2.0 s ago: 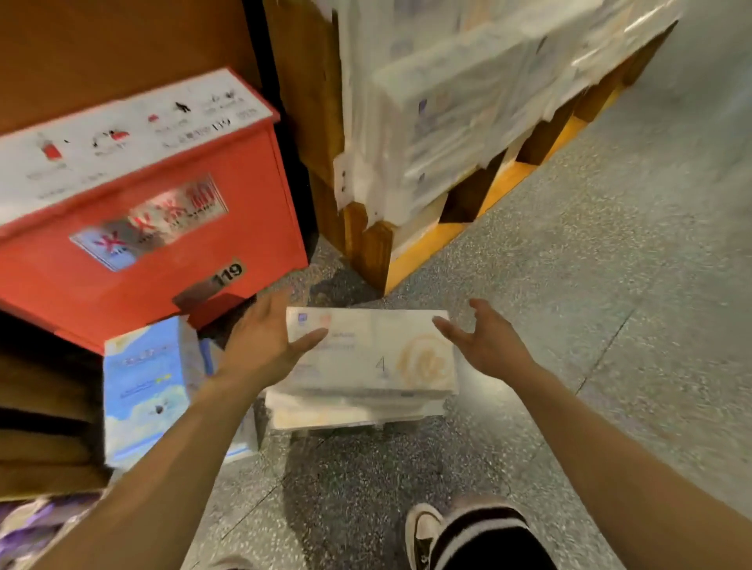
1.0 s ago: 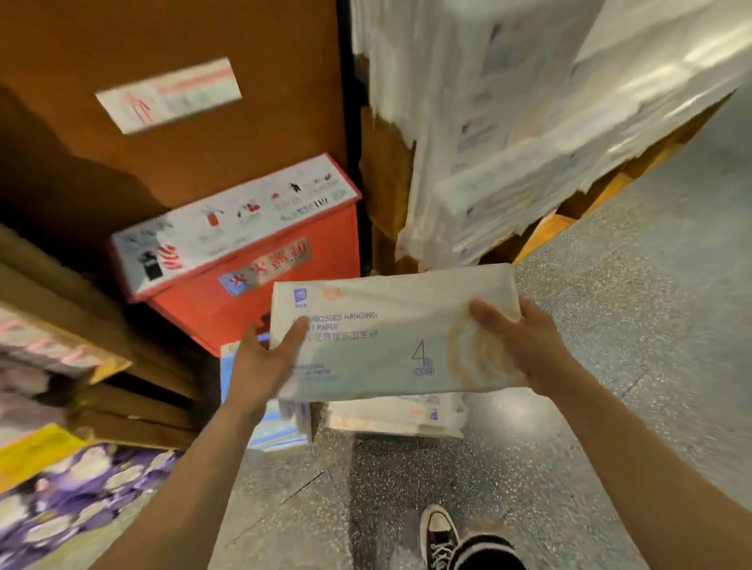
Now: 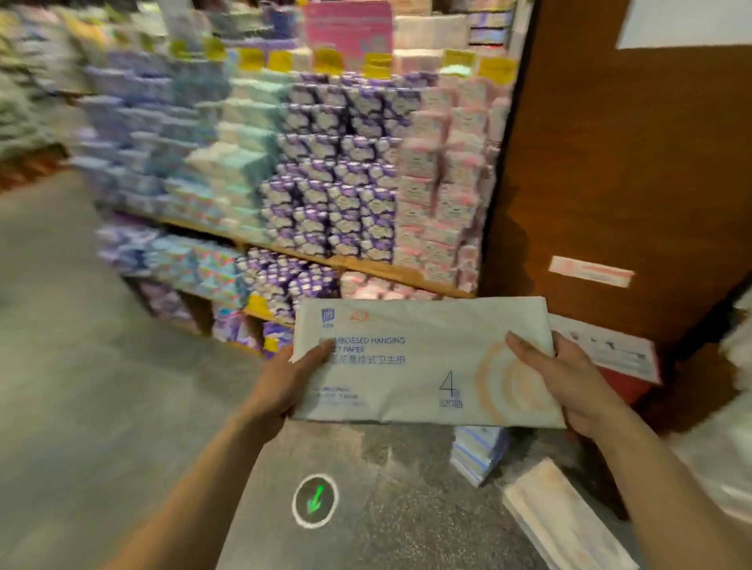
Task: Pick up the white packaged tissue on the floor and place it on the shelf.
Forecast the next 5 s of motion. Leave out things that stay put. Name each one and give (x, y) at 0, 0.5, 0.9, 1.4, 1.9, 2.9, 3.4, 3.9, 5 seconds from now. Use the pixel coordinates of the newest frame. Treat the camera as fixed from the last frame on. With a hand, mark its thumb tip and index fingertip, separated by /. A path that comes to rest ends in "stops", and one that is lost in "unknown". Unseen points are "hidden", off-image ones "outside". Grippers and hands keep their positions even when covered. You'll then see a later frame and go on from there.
white toilet paper pack: (425, 361) outside outside hidden hidden hidden hidden hidden hidden
left hand: (337, 344)/(335, 346) outside outside unknown
right hand: (507, 335)/(506, 333) outside/(7, 378) outside unknown

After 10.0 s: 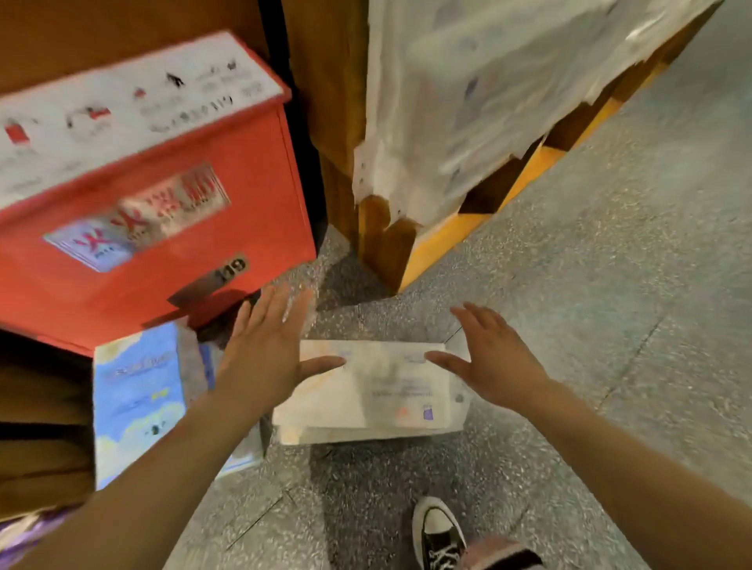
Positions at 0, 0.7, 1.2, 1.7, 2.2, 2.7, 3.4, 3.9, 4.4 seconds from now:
white toilet paper pack: (370, 384) (364, 384) (361, 363) hidden hidden hidden hidden hidden hidden
left hand: (347, 353)/(304, 295) (325, 359)/(276, 332) (292, 325)/(241, 319) unknown
right hand: (429, 351)/(453, 302) (409, 366)/(415, 368) (429, 326)/(440, 323) unknown

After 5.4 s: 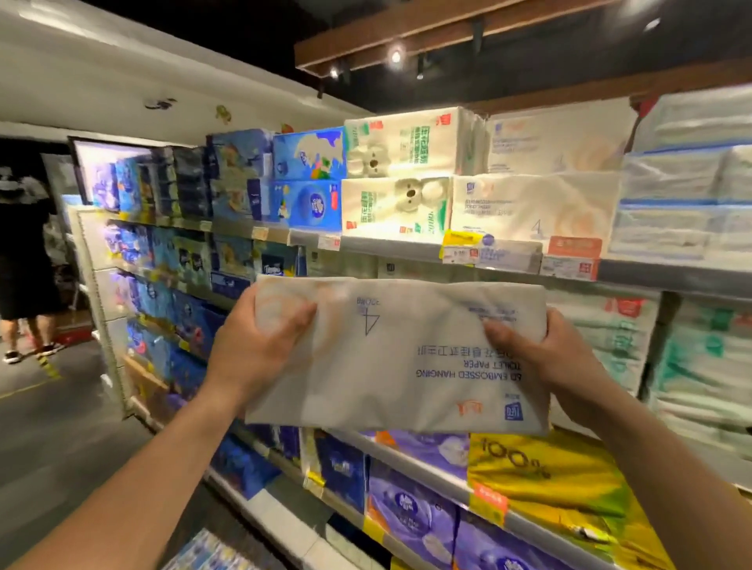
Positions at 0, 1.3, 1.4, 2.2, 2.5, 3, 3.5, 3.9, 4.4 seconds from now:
white toilet paper pack: (399, 355) (458, 137) (477, 130) (520, 124) (521, 136) (524, 139) (524, 139) (482, 140) (482, 140)
left hand: (316, 304)/(285, 292) (440, 131)/(423, 110) (455, 124)/(435, 105) (498, 112)/(469, 94) (496, 130)/(457, 108) (497, 131)/(470, 101) (498, 144)/(474, 106) (487, 168)/(472, 125) (524, 237)/(528, 178)
right hand: (486, 329)/(487, 317) (532, 106)/(549, 107) (547, 98)/(562, 99) (589, 103)/(596, 95) (577, 111)/(600, 104) (590, 115)/(627, 112) (582, 128)/(624, 115) (562, 147)/(601, 123) (586, 229)/(697, 181)

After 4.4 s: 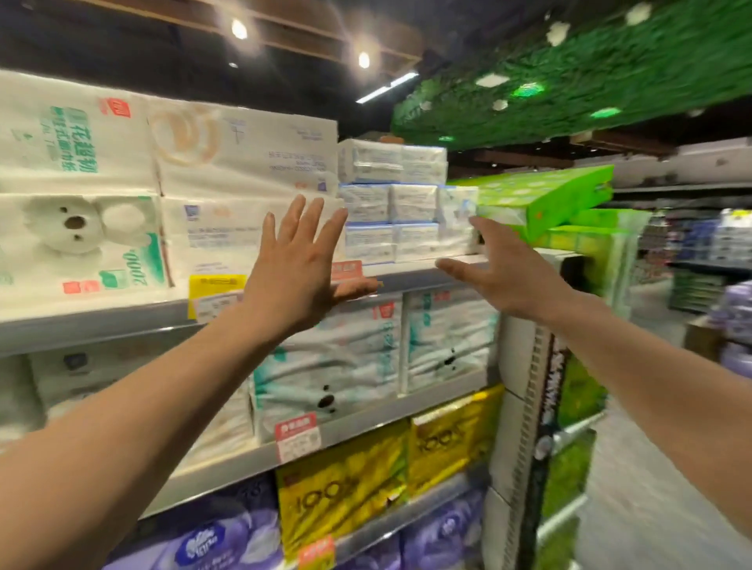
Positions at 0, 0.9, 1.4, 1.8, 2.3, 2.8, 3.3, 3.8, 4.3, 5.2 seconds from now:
left hand: (377, 277)/(338, 209) outside outside outside outside unknown
right hand: (437, 262)/(469, 217) outside outside outside unknown

